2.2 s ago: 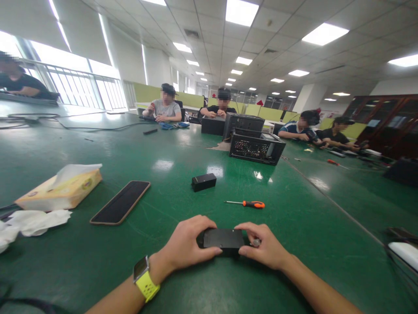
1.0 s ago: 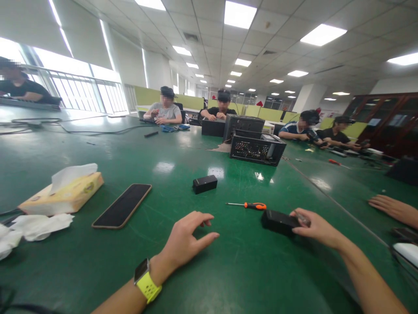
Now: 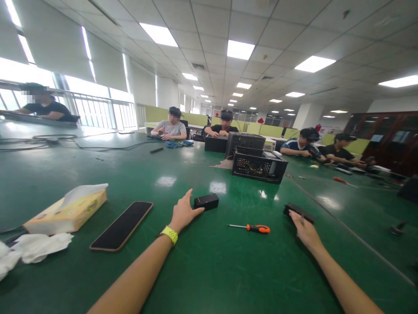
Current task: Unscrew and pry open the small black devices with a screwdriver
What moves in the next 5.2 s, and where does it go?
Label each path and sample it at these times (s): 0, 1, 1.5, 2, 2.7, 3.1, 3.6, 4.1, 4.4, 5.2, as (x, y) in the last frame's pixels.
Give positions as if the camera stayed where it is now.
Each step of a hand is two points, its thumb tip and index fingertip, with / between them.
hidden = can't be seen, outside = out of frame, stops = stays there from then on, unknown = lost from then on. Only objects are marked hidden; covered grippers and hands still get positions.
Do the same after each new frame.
small black rectangular device: (206, 202) (221, 250) (221, 249) (222, 249) (227, 257) (229, 264) (228, 269) stops
orange and black screwdriver: (253, 228) (253, 228) (253, 226) (262, 216) (263, 223) (256, 226) (252, 232) (253, 233) (251, 229) (258, 234)
clear thin tester screwdriver: (302, 220) (256, 246) (262, 249) stops
left hand: (201, 207)/(192, 190) (210, 257)/(212, 241) (209, 257)/(212, 243) (209, 257)/(211, 243) (214, 270)/(219, 251) (218, 278)/(221, 257) (219, 281)/(221, 259) (219, 286)/(220, 260) (219, 286)/(219, 260) (218, 279)/(220, 259)
right hand: (293, 214)/(289, 212) (256, 250)/(259, 252) (261, 230)/(260, 222) (270, 212)/(269, 217) (270, 225)/(262, 216) (258, 225)/(253, 218) (256, 230)/(248, 214) (256, 230)/(249, 211) (256, 229)/(247, 210) (255, 231)/(252, 218)

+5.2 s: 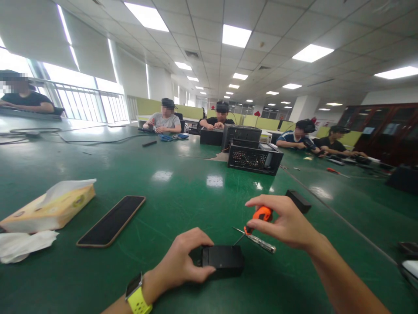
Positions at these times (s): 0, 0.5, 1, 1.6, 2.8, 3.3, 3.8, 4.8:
orange and black screwdriver: (252, 225) (252, 224) (250, 220) (242, 229) (251, 220) (250, 220) (250, 223) (243, 232)
left hand: (213, 270)/(214, 251) (218, 268)/(207, 250) (215, 276)/(209, 252) (217, 278)/(211, 253) unknown
right hand: (249, 222)/(247, 209) (247, 219)/(249, 214) (252, 211)/(255, 213) (245, 217)/(247, 218) (258, 207)/(257, 208) (257, 207)/(257, 209) (256, 210)/(256, 211) (249, 218)/(250, 218)

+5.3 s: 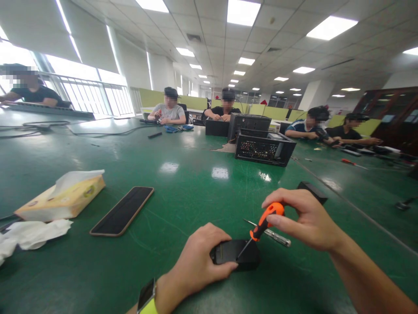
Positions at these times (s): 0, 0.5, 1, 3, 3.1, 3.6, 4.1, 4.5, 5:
orange and black screwdriver: (260, 229) (258, 231) (258, 237) (259, 228) (260, 229) (256, 233) (264, 233) (268, 204) (270, 228)
right hand: (267, 217)/(265, 214) (265, 223)/(262, 212) (265, 225)/(259, 211) (264, 224)/(256, 210) (265, 224)/(257, 211) (263, 230)/(253, 213) (263, 226)/(256, 210) (280, 198)/(278, 201) (276, 240)/(276, 235)

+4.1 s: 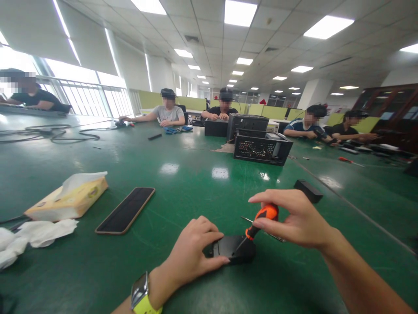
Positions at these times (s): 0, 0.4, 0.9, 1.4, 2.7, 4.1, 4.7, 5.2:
small black rectangular device: (308, 191) (308, 191) (308, 191) (308, 191) (308, 191) (308, 191) (304, 187) (230, 246)
small black rectangular device: (233, 249) (232, 248) (233, 250) (233, 248) (234, 249) hidden hidden (338, 215)
orange and black screwdriver: (255, 227) (263, 201) (266, 225) stops
clear thin tester screwdriver: (268, 230) (268, 230) (268, 230) (269, 230) (287, 232) hidden hidden (250, 239)
left hand: (230, 262)/(227, 240) (226, 263)/(223, 244) (224, 260)/(224, 241) (226, 258)/(225, 242) (225, 260)/(226, 241) (219, 238)/(218, 236) (219, 239)/(218, 238) (226, 255)/(224, 221)
right hand: (256, 221)/(250, 207) (275, 196)/(273, 199) (272, 236)/(273, 231) (284, 232)/(278, 231) (287, 236)/(288, 243) unknown

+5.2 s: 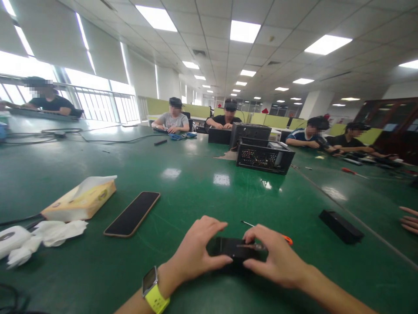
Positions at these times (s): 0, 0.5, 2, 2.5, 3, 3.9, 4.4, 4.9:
small black rectangular device: (236, 250) (230, 264) stops
orange and black screwdriver: (276, 235) (266, 231) (276, 231) (270, 209) (258, 220) (257, 220) (257, 221) (265, 224)
clear thin tester screwdriver: (253, 247) (262, 214) (264, 221) (266, 227) stops
left hand: (229, 262)/(228, 228) (228, 278)/(227, 253) (229, 275)/(227, 253) (229, 277)/(227, 252) (231, 281)/(228, 252) (232, 282)/(228, 252) (229, 277)/(227, 252) (230, 275)/(231, 250)
right hand: (250, 259)/(249, 246) (260, 220)/(260, 213) (276, 237)/(268, 226) (270, 209)/(270, 182) (257, 221)/(261, 196) (259, 218)/(263, 196) (260, 218)/(264, 199) (272, 214)/(267, 204)

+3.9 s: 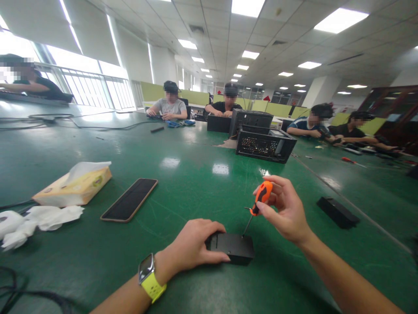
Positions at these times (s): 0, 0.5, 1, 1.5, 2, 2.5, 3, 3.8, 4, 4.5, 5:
orange and black screwdriver: (257, 205) (256, 206) (265, 210) (272, 216) (270, 218) (270, 212) (269, 208) (261, 224) (263, 224) (259, 229) (258, 229)
left hand: (230, 263)/(226, 236) (227, 259)/(225, 236) (228, 258)/(229, 234) (228, 260)/(229, 234) (228, 260)/(229, 235) (232, 260)/(233, 238) stops
right hand: (259, 204)/(264, 182) (259, 204)/(264, 185) (273, 200)/(267, 190) (274, 205)/(270, 201) (273, 206)/(266, 191) (274, 202)/(267, 190) (277, 203)/(269, 187) (268, 211)/(269, 212) (269, 210)/(270, 211) (272, 225)/(265, 211) (276, 226)/(264, 211)

